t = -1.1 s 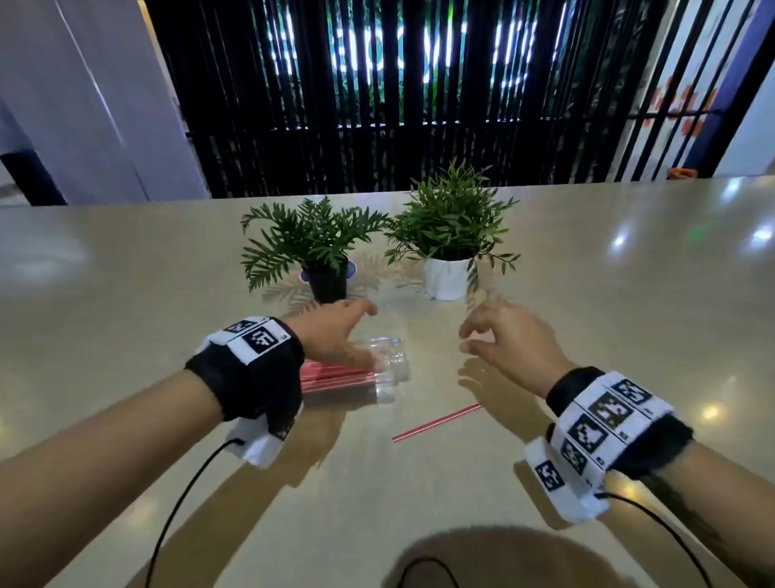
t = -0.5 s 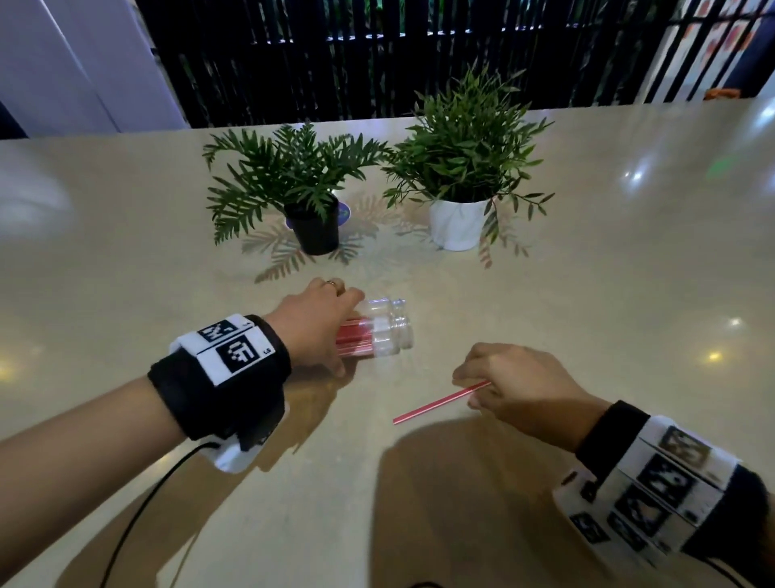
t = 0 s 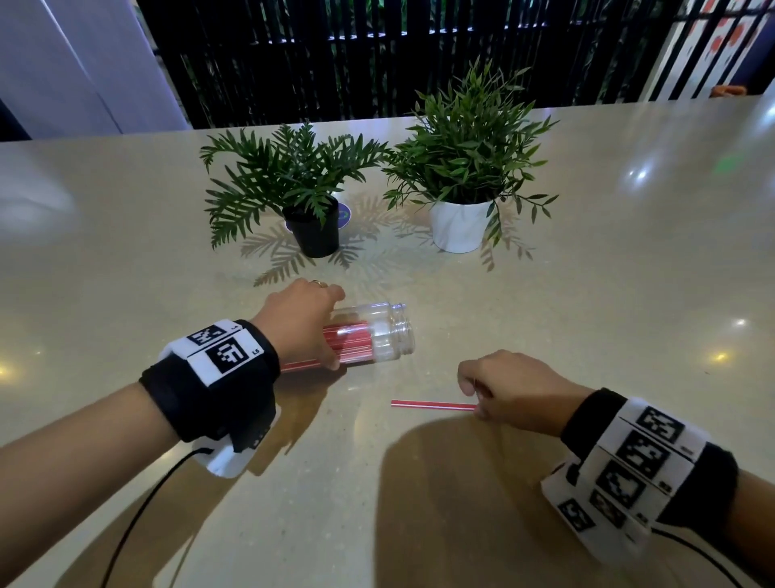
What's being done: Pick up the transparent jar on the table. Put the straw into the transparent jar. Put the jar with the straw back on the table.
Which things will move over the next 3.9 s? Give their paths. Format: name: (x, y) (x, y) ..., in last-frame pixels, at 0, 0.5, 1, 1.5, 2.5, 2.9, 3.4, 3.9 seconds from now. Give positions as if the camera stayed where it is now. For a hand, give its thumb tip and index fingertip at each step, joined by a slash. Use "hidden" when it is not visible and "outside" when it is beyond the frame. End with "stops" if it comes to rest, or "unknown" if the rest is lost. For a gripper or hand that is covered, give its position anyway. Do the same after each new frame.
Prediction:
transparent jar with red straws: (349, 338) (346, 341) (361, 312) (397, 289) (398, 243) (398, 218) (383, 213) (380, 219)
single red and white straw: (437, 405) (430, 398) (496, 248) (454, 246) hidden hidden hidden hidden
left hand: (342, 363)/(344, 298) (339, 382)/(344, 315) (367, 362)/(355, 284) (389, 339)/(382, 263) (412, 306)/(372, 239) (405, 273)/(378, 210) (392, 255)/(352, 166) (391, 262)/(354, 178)
right hand: (481, 396)/(473, 391) (473, 384)/(475, 394) (542, 246)/(533, 250) (463, 243)/(451, 243) (429, 248)/(419, 226) (395, 223)/(405, 171) (391, 211)/(402, 178) (385, 218)/(398, 190)

